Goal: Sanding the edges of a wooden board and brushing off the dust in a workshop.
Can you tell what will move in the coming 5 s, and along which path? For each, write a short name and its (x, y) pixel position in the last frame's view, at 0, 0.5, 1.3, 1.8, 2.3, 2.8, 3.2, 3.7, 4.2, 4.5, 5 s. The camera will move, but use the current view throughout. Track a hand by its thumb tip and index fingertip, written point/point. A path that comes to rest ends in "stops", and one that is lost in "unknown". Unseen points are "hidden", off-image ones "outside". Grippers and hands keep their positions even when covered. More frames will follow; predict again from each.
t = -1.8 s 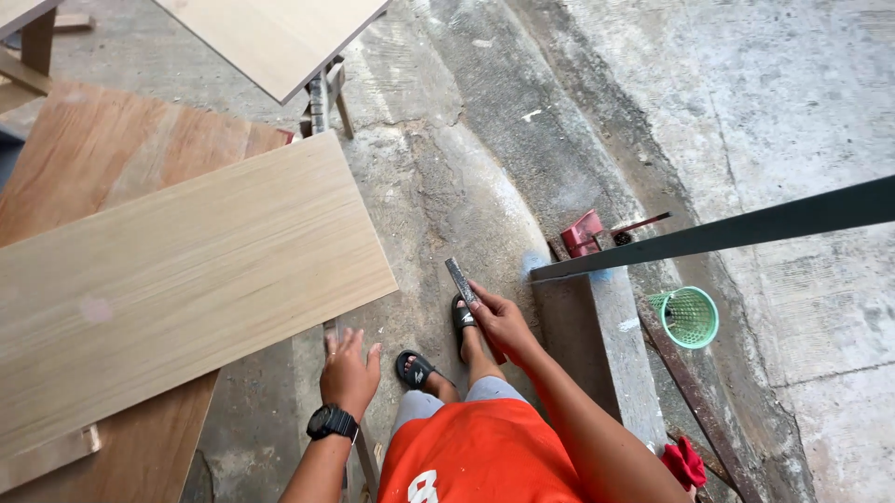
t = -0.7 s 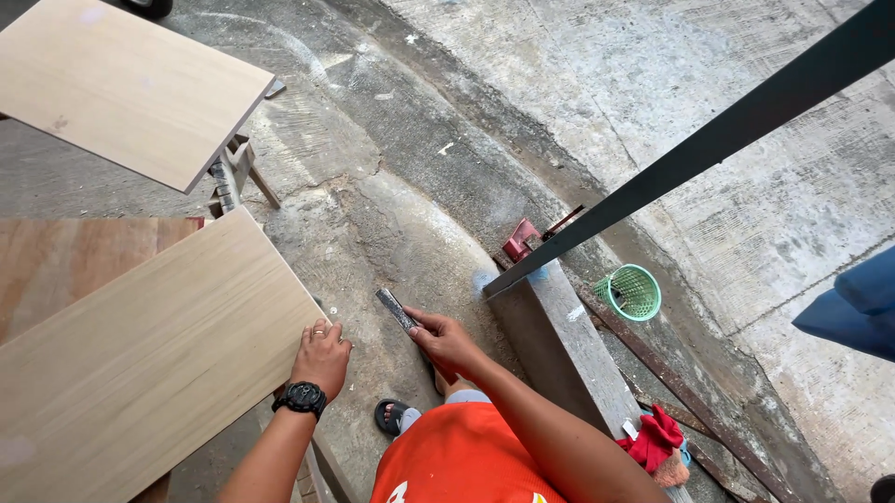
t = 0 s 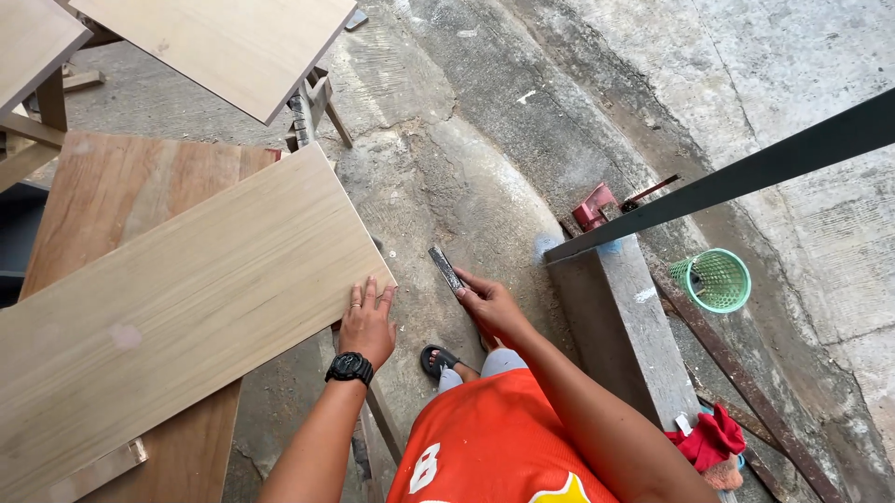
narrow sanding block: (463, 295) (449, 311) (422, 303) (411, 284) (397, 256) (375, 222) (371, 213) (353, 182) (346, 169) (350, 174) (393, 255)
left hand: (392, 328)/(389, 288) (399, 343)/(383, 296) (350, 278)/(272, 269) (355, 279)/(274, 270) (345, 261)/(266, 257) (348, 260)/(268, 257) stops
right hand: (459, 290)/(454, 263) (443, 304)/(440, 282) (422, 296)/(416, 274) (409, 275)/(404, 255) (397, 251)/(389, 229) (375, 217)/(369, 197) (370, 208)/(364, 187) (351, 176)/(347, 156) (344, 164)/(340, 147) (347, 167)/(342, 150) (391, 253)/(384, 227)

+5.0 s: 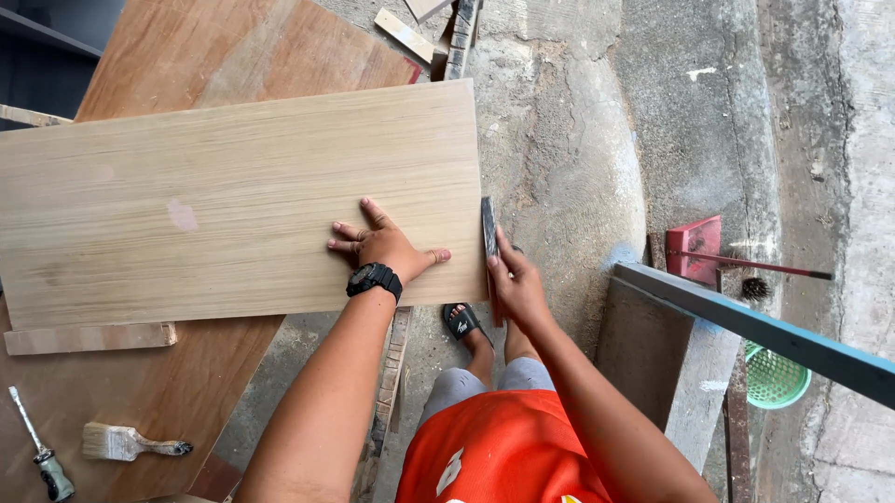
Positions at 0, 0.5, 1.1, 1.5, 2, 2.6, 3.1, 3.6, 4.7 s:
narrow sanding block: (492, 258) (485, 191) (483, 141) (491, 216) (489, 194) (485, 157) (486, 159) (496, 300) (484, 173)
right hand: (491, 255)/(497, 221) (486, 188)/(489, 158) (485, 137)/(487, 106) (493, 213)/(497, 180) (489, 193)/(495, 161) (487, 153)/(492, 123) (488, 157)/(493, 126) (500, 302)/(503, 272) (486, 170)/(490, 138)

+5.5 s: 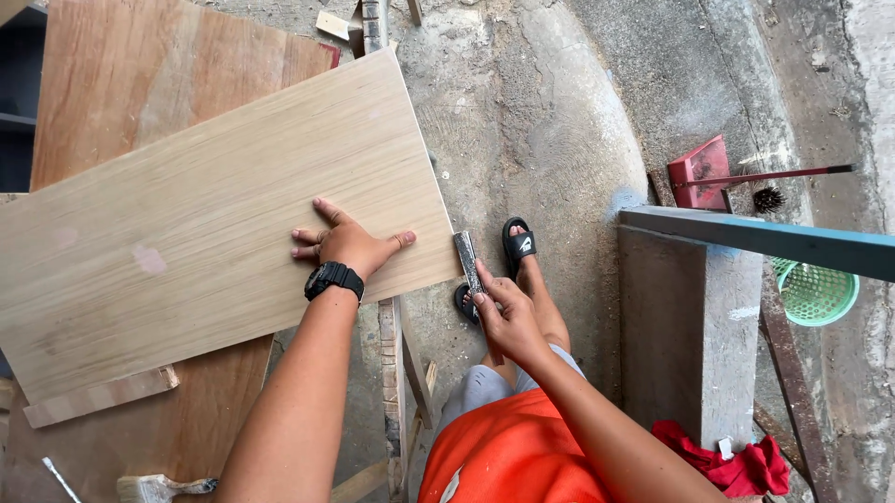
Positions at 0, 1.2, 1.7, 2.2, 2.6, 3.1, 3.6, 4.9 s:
narrow sanding block: (477, 295) (471, 270) (470, 255) (459, 218) (451, 194) (436, 139) (423, 102) (416, 83)
right hand: (476, 297)/(475, 261) (473, 274)/(472, 239) (468, 255)/(466, 223) (459, 216)/(456, 184) (453, 191)/(448, 155) (436, 135)/(433, 102) (425, 94)/(421, 63) (420, 73)/(415, 43)

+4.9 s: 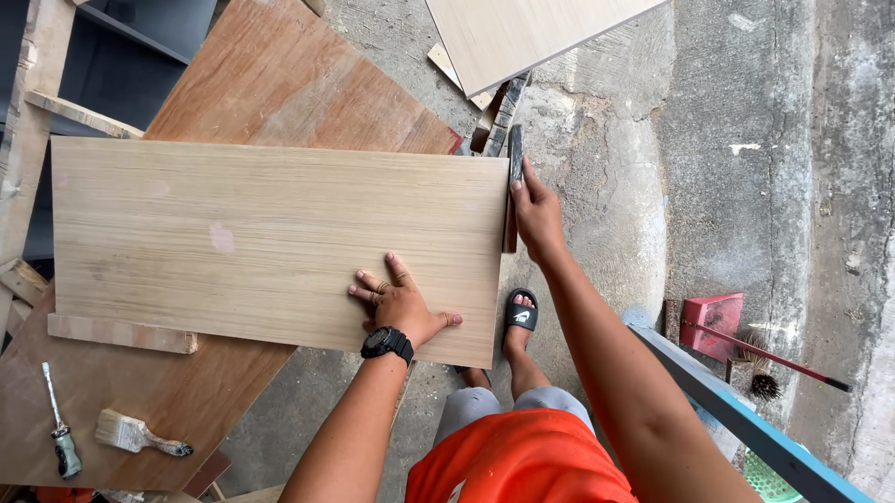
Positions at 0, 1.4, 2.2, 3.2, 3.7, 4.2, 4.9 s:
narrow sanding block: (512, 187) (508, 212) (499, 346) (495, 348) (490, 371) (491, 380) (499, 304)
right hand: (519, 182)/(525, 155) (513, 209)/(522, 181) (502, 342)/(512, 311) (495, 349)/(505, 320) (490, 368)/(501, 339) (492, 382)/(505, 352) (502, 301)/(511, 272)

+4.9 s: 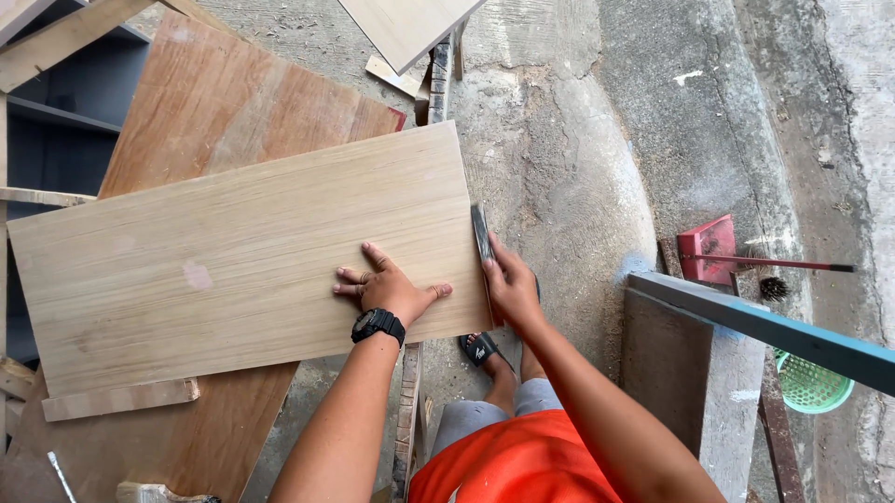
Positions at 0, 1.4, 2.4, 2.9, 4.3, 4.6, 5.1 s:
narrow sanding block: (487, 264) (475, 173) (471, 162) (474, 181) (504, 343) (487, 260) (491, 286)
right hand: (489, 260)/(489, 229) (479, 169)/(480, 136) (476, 158)/(478, 129) (475, 180)/(478, 152) (505, 343)/(504, 311) (487, 258)/(488, 227) (490, 284)/(491, 255)

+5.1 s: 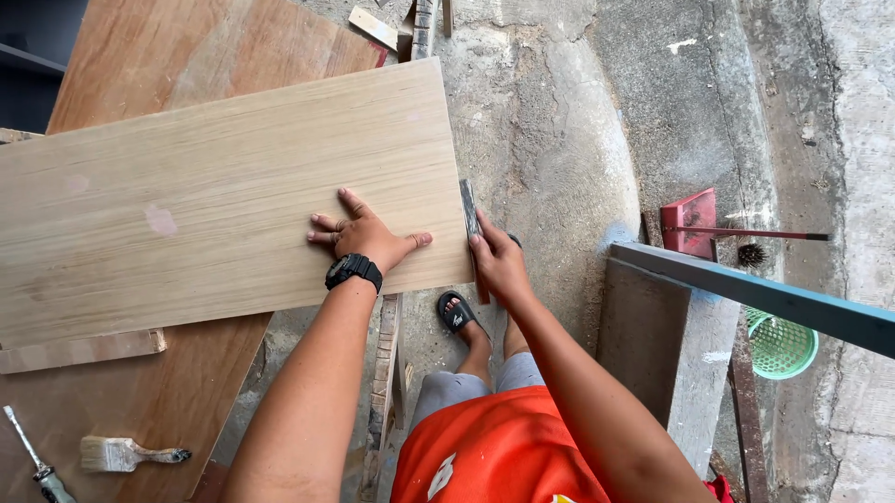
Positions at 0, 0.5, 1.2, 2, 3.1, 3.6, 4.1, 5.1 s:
narrow sanding block: (474, 239) (472, 234) (469, 194) (465, 147) (456, 105) stops
right hand: (473, 237)/(475, 207) (473, 233)/(475, 202) (470, 192)/(472, 156) (468, 147)/(471, 114) (460, 95)/(460, 66) (456, 88)/(460, 57) (455, 84)/(455, 56) (457, 93)/(458, 61)

